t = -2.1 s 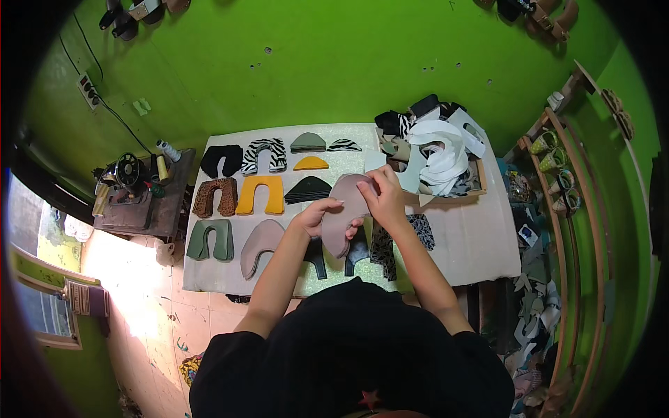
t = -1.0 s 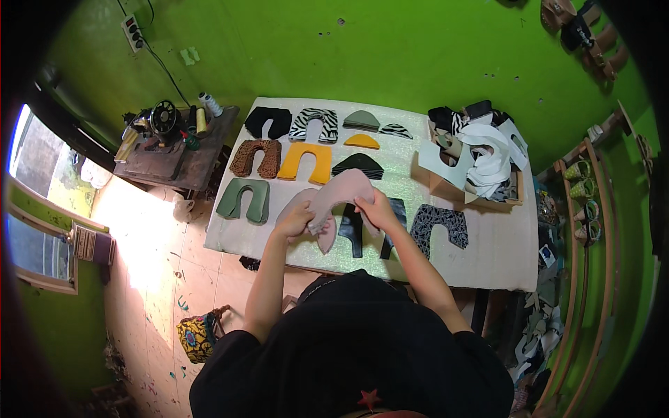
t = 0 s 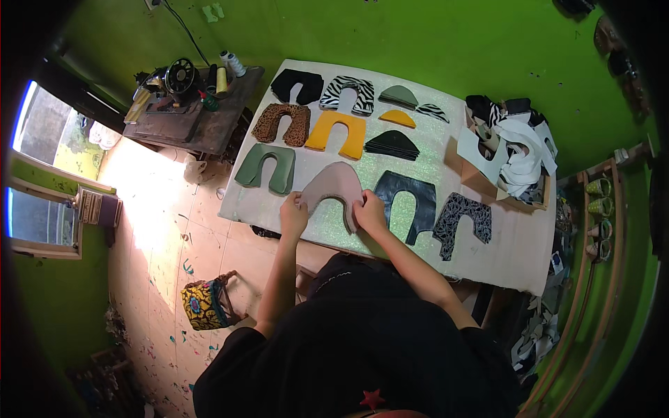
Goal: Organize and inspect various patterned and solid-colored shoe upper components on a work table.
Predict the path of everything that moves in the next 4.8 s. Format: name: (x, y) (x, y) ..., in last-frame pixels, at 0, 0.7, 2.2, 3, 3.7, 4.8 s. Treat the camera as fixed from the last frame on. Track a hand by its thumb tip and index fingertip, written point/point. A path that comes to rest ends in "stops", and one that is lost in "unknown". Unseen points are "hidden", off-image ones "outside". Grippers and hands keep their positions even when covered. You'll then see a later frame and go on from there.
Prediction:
left hand: (303, 202)/(301, 194) (322, 201)/(320, 178) (503, 192)/(507, 174) (516, 154)/(517, 142) (509, 154)/(517, 136) (516, 135)/(516, 128)
right hand: (355, 202)/(362, 197) (346, 207)/(354, 178) (525, 187)/(527, 181) (526, 160)/(527, 157) (521, 152)/(523, 153) (531, 145)/(531, 136)

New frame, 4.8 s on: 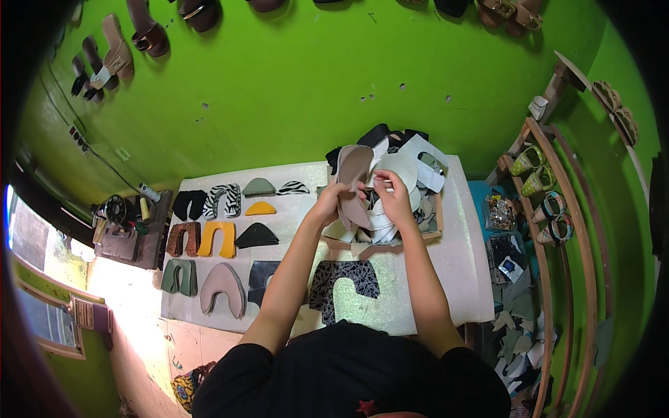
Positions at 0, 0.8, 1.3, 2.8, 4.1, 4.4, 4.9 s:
dusty pink U-shaped shoe uppers with white backing: (353, 176) (269, 227) (210, 240) (223, 239) (195, 246) (210, 267) (220, 276)
left hand: (348, 185)/(355, 173) (241, 222)/(287, 218) (214, 231)/(249, 222) (202, 256)/(236, 241) (192, 265)/(210, 245) (199, 288)/(220, 279) (220, 298)/(226, 286)
right hand: (374, 183)/(375, 171) (301, 232)/(301, 195) (216, 259)/(212, 216) (266, 246)/(270, 220) (242, 292)/(247, 287) (244, 264)/(251, 242) (244, 280)/(249, 275)

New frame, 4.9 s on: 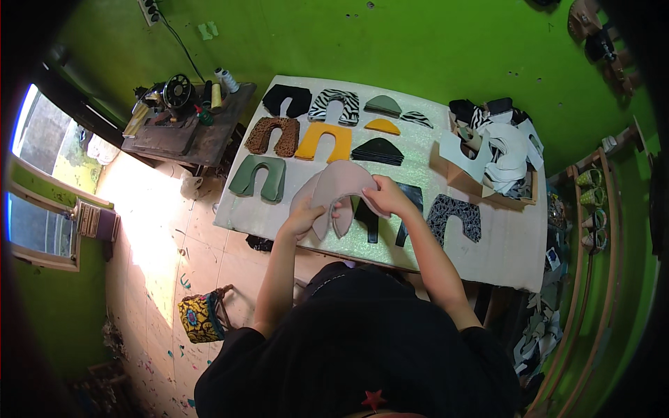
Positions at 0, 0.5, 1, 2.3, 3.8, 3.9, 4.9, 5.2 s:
dusty pink U-shaped shoe uppers with white backing: (341, 182) (326, 188) stops
left hand: (330, 208)/(335, 195) (304, 199)/(301, 190) (304, 200)/(300, 190) (346, 197)/(327, 178) (487, 184)/(487, 172) (486, 185)/(487, 172) (492, 175)/(495, 167) (505, 145)/(508, 156)
right hand: (363, 193)/(365, 189) (347, 205)/(352, 200) (349, 208)/(353, 202) (370, 212)/(369, 201) (492, 174)/(493, 169) (492, 173)/(492, 168) (522, 158)/(524, 152) (522, 155)/(523, 150)

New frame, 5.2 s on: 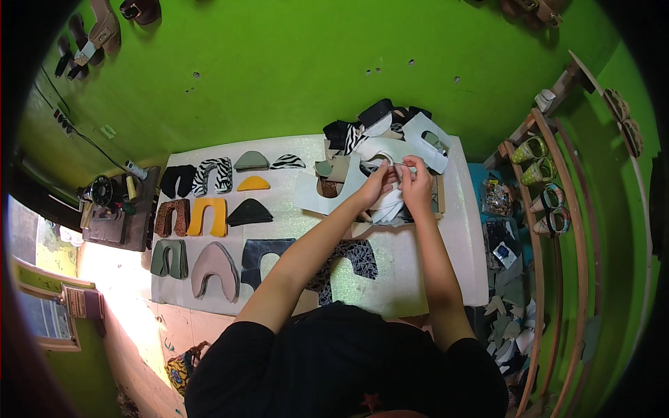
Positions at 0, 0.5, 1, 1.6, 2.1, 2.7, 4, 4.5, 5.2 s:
dusty pink U-shaped shoe uppers with white backing: (391, 153) (387, 163) (388, 157) (353, 144) (355, 204) (306, 218) (268, 215) (269, 212) (267, 220)
left hand: (386, 161)/(400, 168) (386, 167)/(392, 170) (377, 162)/(382, 166) (337, 150)/(344, 153) (342, 198)/(357, 196) (290, 223)/(316, 219) (246, 219)/(264, 207) (259, 226)/(273, 215) (258, 221)/(275, 213)
right hand: (405, 167)/(405, 160) (404, 189)/(406, 183) (404, 165)/(413, 162) (425, 168)/(441, 165) (377, 187)/(375, 176) (327, 212)/(337, 184) (295, 213)/(296, 219) (279, 212)/(285, 213) (279, 228)/(284, 220)

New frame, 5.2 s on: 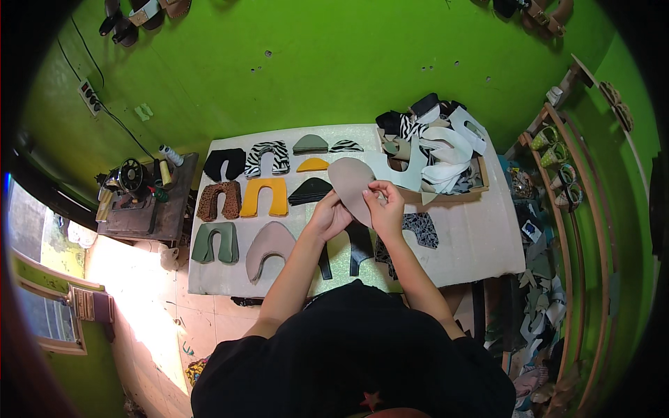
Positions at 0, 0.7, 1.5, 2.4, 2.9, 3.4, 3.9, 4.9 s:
dusty pink U-shaped shoe uppers with white backing: (353, 185) (353, 187) (351, 187) (339, 195) (295, 210) (271, 226) (276, 236) (277, 238)
left hand: (343, 187)/(357, 181) (338, 188)/(356, 183) (338, 187)/(355, 182) (317, 210)/(348, 201) (277, 231)/(297, 221) (260, 246)/(266, 235) (258, 249)/(259, 241) (267, 257)/(261, 243)
right hand: (365, 192)/(369, 186) (368, 195)/(367, 188) (368, 199)/(371, 190) (368, 194)/(367, 195) (329, 209)/(328, 202) (293, 240)/(294, 230) (298, 247)/(302, 241) (297, 255)/(306, 254)

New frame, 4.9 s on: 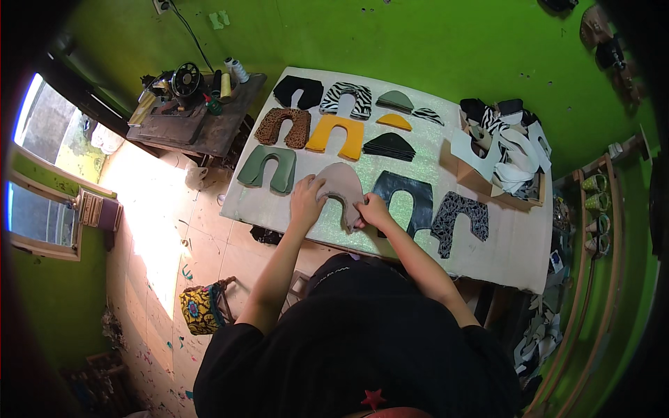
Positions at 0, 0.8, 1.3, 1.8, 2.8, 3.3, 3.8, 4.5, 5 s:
dusty pink U-shaped shoe uppers with white backing: (522, 145) (522, 145) (522, 145) (522, 145) (518, 153) (512, 140) (512, 129) (453, 191) (438, 166)
left hand: (323, 198)/(322, 181) (375, 196)/(371, 184) (480, 198)/(484, 185) (519, 181)/(527, 170) (516, 177)/(517, 164) (506, 143)/(505, 139) (519, 132)/(519, 119) (450, 182)/(468, 186) (425, 187)/(438, 186)
right hand: (354, 205)/(362, 207) (388, 213)/(387, 204) (506, 189)/(504, 187) (528, 182)/(525, 178) (528, 177)/(522, 172) (518, 169)/(515, 167) (516, 167)/(513, 162) (476, 194)/(469, 181) (458, 185)/(450, 178)

